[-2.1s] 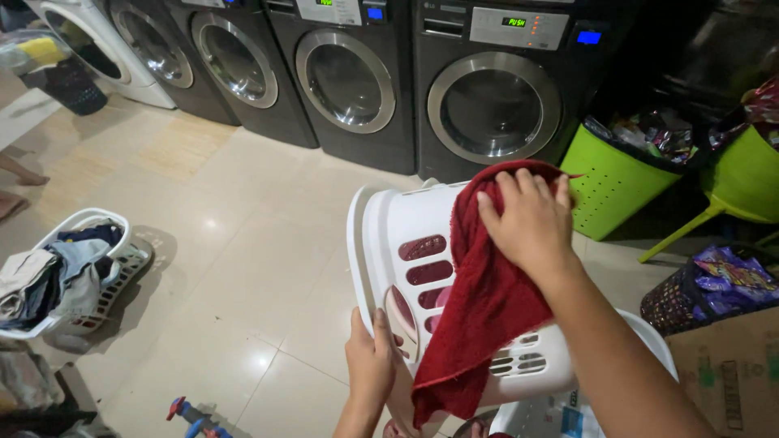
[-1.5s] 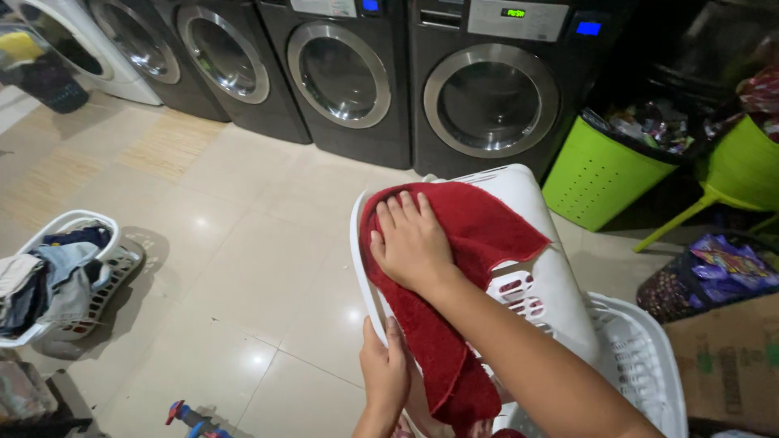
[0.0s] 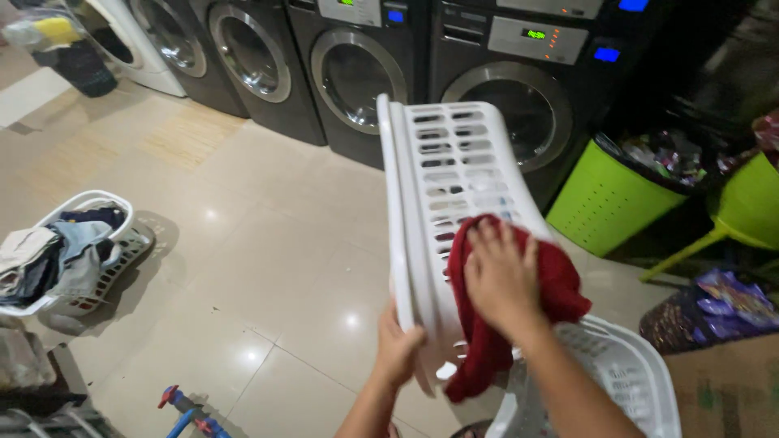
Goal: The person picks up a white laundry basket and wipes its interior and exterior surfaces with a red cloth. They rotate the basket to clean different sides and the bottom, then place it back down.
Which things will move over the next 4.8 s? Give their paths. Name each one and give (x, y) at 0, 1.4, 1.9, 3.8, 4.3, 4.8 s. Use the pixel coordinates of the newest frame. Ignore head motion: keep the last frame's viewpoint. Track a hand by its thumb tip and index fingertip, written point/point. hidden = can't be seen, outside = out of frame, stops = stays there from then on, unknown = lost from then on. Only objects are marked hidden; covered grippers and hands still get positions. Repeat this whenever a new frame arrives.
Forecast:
white laundry basket: (463, 237) (484, 251) (499, 258) (500, 235) (493, 235) (490, 256)
red cloth: (505, 292) (504, 324) (524, 334) (547, 293) (578, 278) (542, 306)
left hand: (420, 334)/(419, 313) (462, 309)/(469, 292) (501, 283)/(494, 288) (507, 344)/(509, 331) (444, 345)/(446, 344) (438, 286)/(418, 262)
right hand: (472, 255)/(472, 230) (453, 295)/(447, 256) (499, 260)/(507, 244) (546, 276)/(549, 256) (518, 224)/(513, 222) (493, 266)/(494, 259)

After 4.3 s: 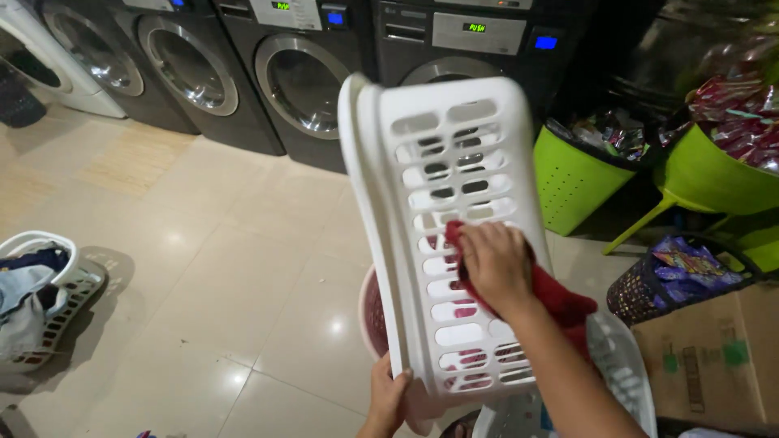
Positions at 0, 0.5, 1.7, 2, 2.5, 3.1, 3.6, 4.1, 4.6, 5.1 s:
white laundry basket: (448, 249) (444, 274) (433, 274) (435, 264) (438, 246) (438, 243) (442, 257) (444, 255) (440, 270) (423, 261)
red cloth: (529, 290) (503, 317) (415, 255) (408, 253) (470, 229) (414, 221) (449, 213) (477, 267) (472, 282) (411, 218)
left hand: (410, 372)/(413, 369) (395, 313)/(374, 289) (372, 263)/(371, 264) (370, 271)/(369, 273) (374, 278)/(375, 282) (378, 283)/(373, 278) (383, 283)/(378, 282) (377, 283)/(369, 276) (377, 281)/(374, 284) (362, 293)/(360, 294)
right hand: (465, 241)/(461, 238) (451, 282)/(452, 274) (392, 240)/(386, 239) (370, 242)/(374, 232) (459, 191)/(472, 185) (357, 198)/(351, 178) (419, 164)/(436, 154) (466, 261)/(481, 254) (458, 249)/(475, 233) (349, 180)/(358, 166)

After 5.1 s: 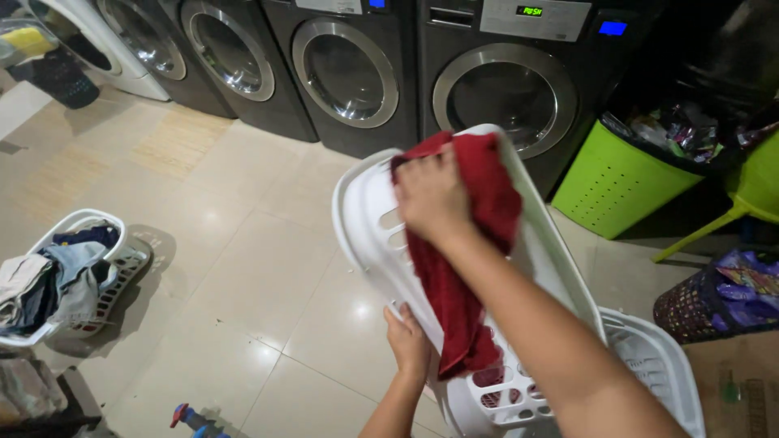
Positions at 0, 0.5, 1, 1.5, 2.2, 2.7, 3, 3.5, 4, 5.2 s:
white laundry basket: (469, 274) (466, 271) (474, 273) (481, 278) (474, 279) (489, 265) (493, 272) (469, 291) (470, 304) (517, 291)
red cloth: (463, 231) (440, 298) (543, 319) (510, 332) (513, 359) (550, 361) (468, 307) (437, 309) (498, 300) (570, 311)
left hand: (402, 306)/(398, 304) (398, 320)/(386, 306) (424, 303)/(410, 291) (411, 304)/(412, 299) (396, 247)/(408, 255) (418, 319)/(422, 317) (419, 321)/(426, 307) (392, 236)/(378, 215) (373, 251)/(385, 248) (417, 258)/(400, 269)
right hand: (396, 188)/(406, 171) (387, 305)/(374, 283) (515, 302)/(528, 272) (470, 330)/(472, 305) (495, 353)/(487, 341) (599, 368)/(604, 346) (452, 283)/(460, 243) (400, 282)/(423, 270) (503, 257)/(532, 244) (531, 302)/(554, 268)

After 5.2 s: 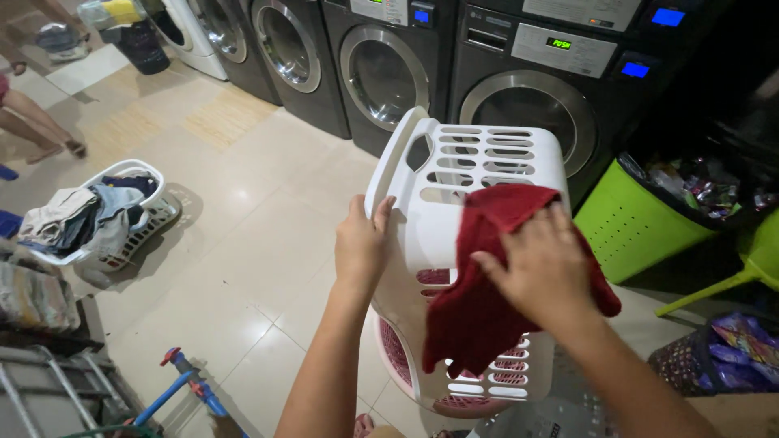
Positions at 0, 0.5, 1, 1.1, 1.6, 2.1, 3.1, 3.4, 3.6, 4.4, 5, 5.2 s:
white laundry basket: (469, 249) (462, 247) (454, 230) (451, 228) (445, 231) (460, 248) (471, 251) (468, 241) (460, 232) (459, 217) (443, 219) (443, 227)
red cloth: (509, 274) (531, 244) (523, 235) (512, 228) (499, 225) (479, 233) (534, 290) (485, 290) (454, 317) (434, 299) (507, 232) (517, 236)
left hand: (388, 198)/(374, 211) (380, 209)/(378, 208) (377, 211)/(378, 216) (372, 207)/(377, 215) (358, 204)/(373, 228) (358, 206)/(368, 215) (370, 208)/(386, 220) (383, 201)/(394, 211) (375, 198)/(388, 210) (366, 196)/(379, 210) (366, 201)/(374, 212) (365, 202)/(374, 209)
right hand: (474, 256)/(506, 238) (506, 157)/(522, 146) (459, 127)/(475, 129) (437, 128)/(451, 133) (407, 149)/(404, 141) (379, 197)/(387, 170) (531, 260)/(549, 232) (414, 304)/(426, 286) (414, 328)/(415, 311) (400, 309)/(398, 286) (483, 155)/(504, 161) (498, 156)/(517, 161)

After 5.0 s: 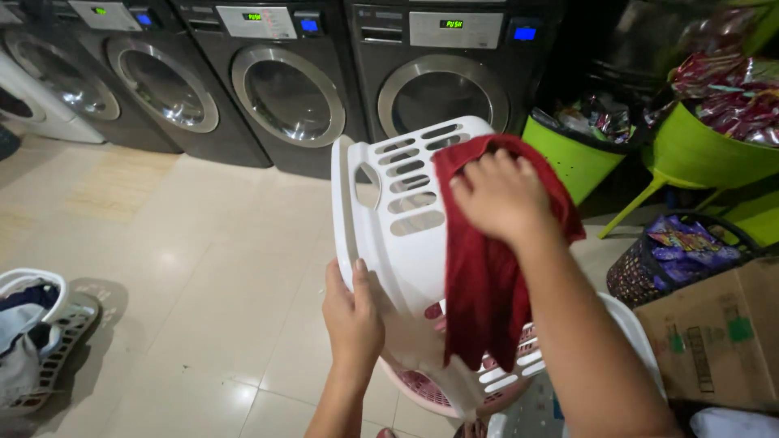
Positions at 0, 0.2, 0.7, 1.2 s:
white laundry basket: (441, 255) (444, 264) (467, 273) (513, 182)
red cloth: (499, 243) (505, 242) (544, 271) (588, 296)
left hand: (357, 267)/(365, 272) (357, 268)/(363, 268) (399, 321)/(396, 301) (404, 362)/(390, 319)
right hand: (453, 179)/(468, 175) (463, 173)/(477, 170) (504, 182)/(518, 186) (619, 198)/(636, 209)

